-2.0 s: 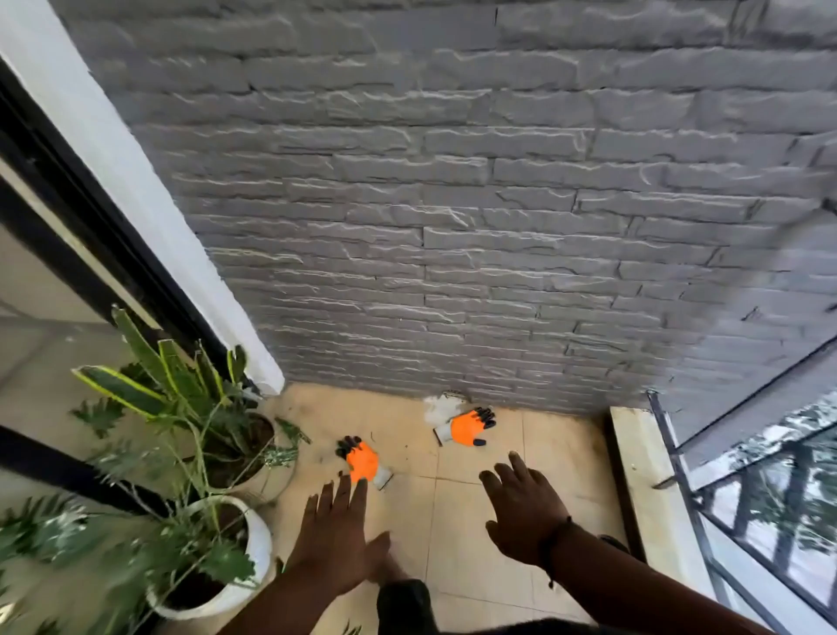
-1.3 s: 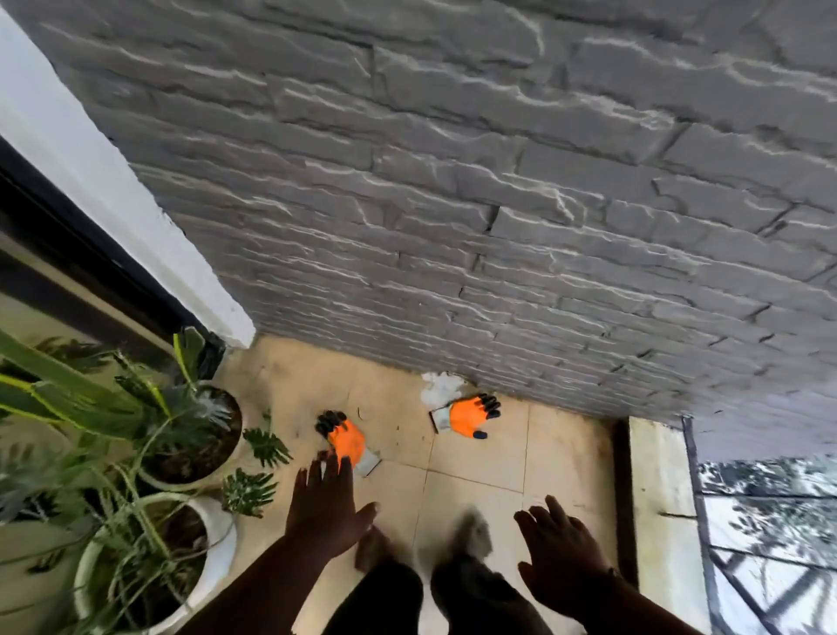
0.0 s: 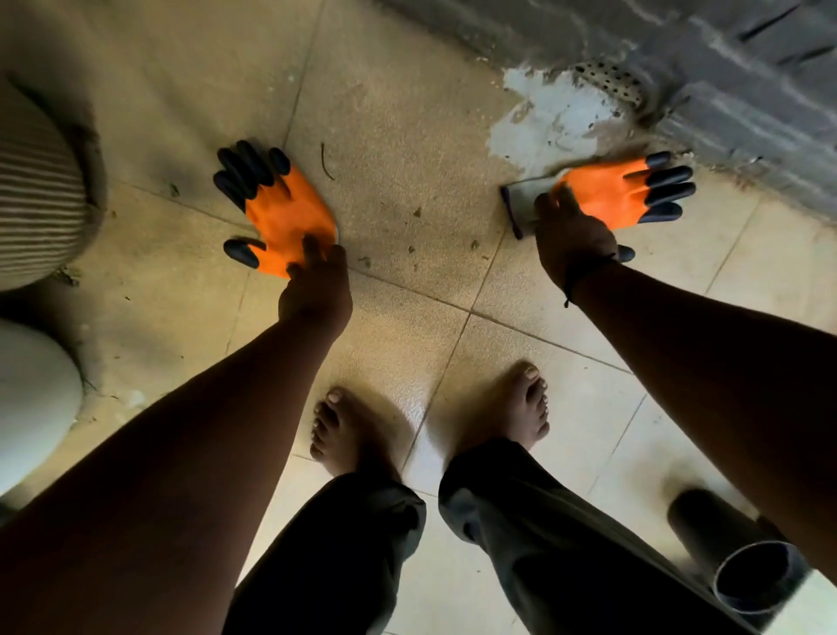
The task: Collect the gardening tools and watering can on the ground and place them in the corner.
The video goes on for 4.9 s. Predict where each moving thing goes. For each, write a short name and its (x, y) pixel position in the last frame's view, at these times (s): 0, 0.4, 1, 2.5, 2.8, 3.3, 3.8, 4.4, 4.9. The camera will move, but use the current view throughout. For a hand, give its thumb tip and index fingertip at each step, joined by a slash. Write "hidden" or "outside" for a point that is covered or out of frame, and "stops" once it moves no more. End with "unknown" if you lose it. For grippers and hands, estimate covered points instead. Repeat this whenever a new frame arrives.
orange and black gardening glove: (281, 216) (283, 298) hidden hidden hidden hidden outside outside outside
orange and black gardening glove: (604, 194) (700, 289) hidden hidden hidden outside outside outside outside

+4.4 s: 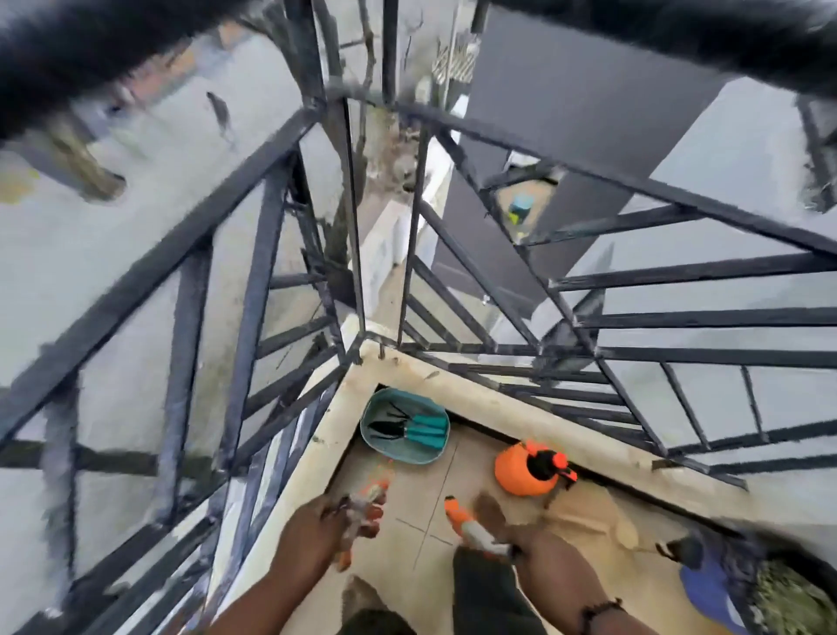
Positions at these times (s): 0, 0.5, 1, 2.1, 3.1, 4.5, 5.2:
orange and black gardening glove: (361, 518) (384, 468) (392, 471) (401, 464) (410, 429) (415, 436) (415, 436)
orange and black gardening glove: (468, 526) (395, 418) (398, 427) (399, 423) (410, 407) hidden hidden
left hand: (355, 509)/(359, 525) (382, 483)/(383, 483) (397, 490)/(398, 485) (405, 476)/(404, 472) (427, 459)/(427, 449) outside outside
right hand: (498, 544)/(468, 528) (408, 413)/(401, 419) (416, 439)/(414, 448) (424, 445)/(415, 434) (427, 437)/(430, 437) outside/(428, 577) outside

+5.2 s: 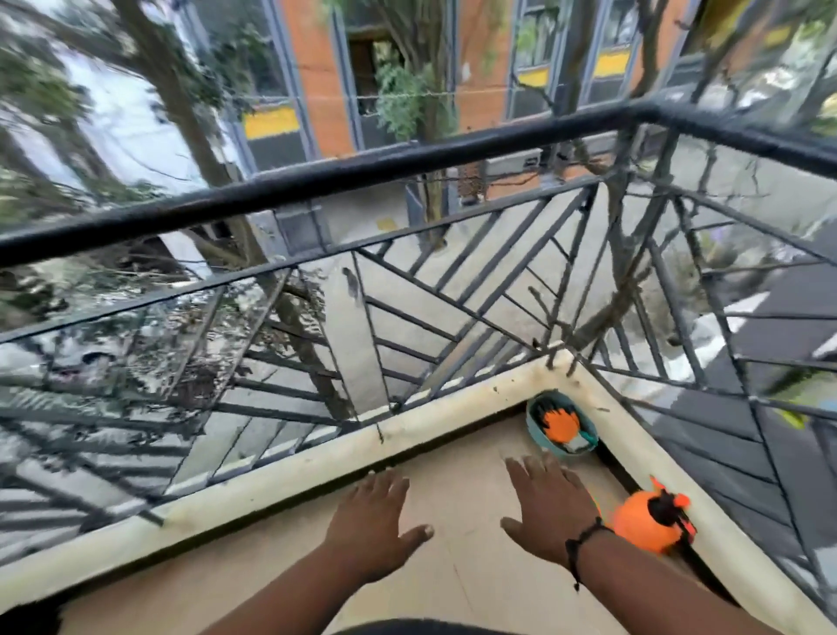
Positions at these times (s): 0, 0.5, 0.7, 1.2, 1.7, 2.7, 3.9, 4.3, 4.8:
small black plastic pot: hidden (20, 634) (20, 634) (20, 634) (20, 634) (20, 634) outside outside outside
left hand: (431, 522)/(405, 471) outside/(122, 615) outside outside outside outside outside outside outside
right hand: (500, 514)/(507, 451) outside/(264, 544) outside/(110, 608) outside outside outside outside outside outside

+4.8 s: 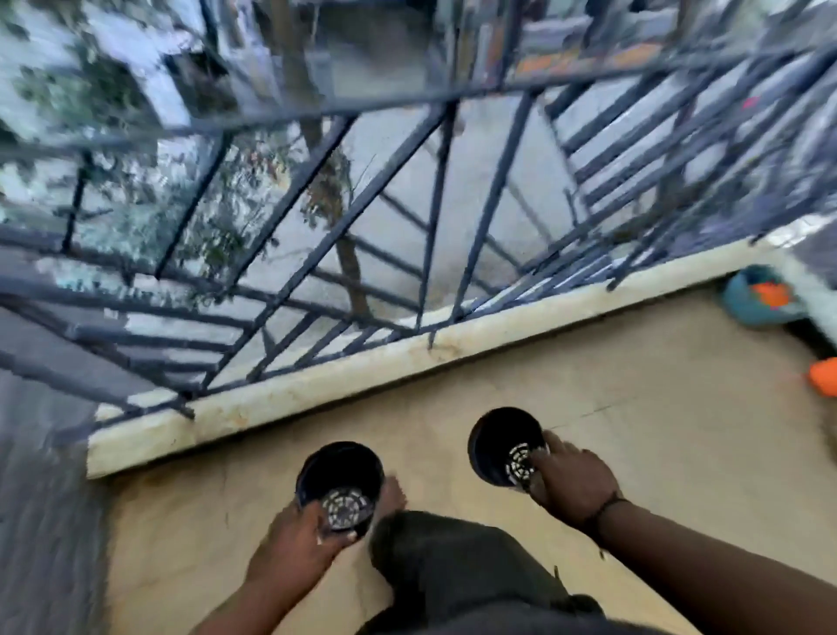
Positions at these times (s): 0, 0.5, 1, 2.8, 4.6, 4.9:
small black plastic pot: (340, 488) (454, 410) (487, 459) (794, 260) outside outside
small black plastic pot: (507, 448) (637, 472) (698, 608) outside outside outside
left hand: (358, 532)/(330, 525) (479, 486)/(427, 450) (517, 519)/(495, 464) (784, 293)/(794, 259) outside outside
right hand: (531, 476)/(534, 458) (649, 525)/(663, 502) outside outside outside outside

